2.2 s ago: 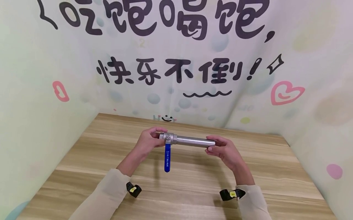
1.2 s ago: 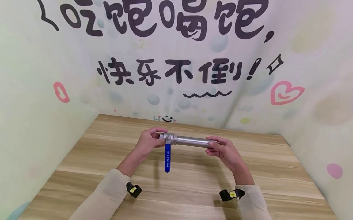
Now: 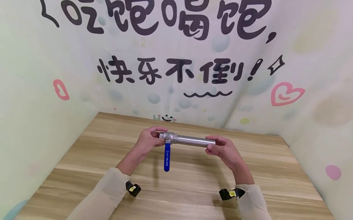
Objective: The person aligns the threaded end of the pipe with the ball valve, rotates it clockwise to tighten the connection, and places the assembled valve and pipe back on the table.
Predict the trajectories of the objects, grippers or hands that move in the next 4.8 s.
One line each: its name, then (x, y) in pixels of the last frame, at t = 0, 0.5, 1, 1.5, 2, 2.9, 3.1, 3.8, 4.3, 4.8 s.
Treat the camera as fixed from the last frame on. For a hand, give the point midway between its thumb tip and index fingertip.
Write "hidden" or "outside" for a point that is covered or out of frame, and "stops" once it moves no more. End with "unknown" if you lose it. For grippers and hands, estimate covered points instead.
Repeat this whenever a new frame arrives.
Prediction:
silver threaded metal pipe: (196, 141) (196, 142) (195, 142) (195, 142) (195, 142) (196, 142) (195, 142) (194, 143) (194, 142) (191, 147)
left hand: (166, 136) (166, 136) (166, 137) (166, 137) (165, 136) (166, 137) (166, 137) (166, 138) (167, 138) (166, 144)

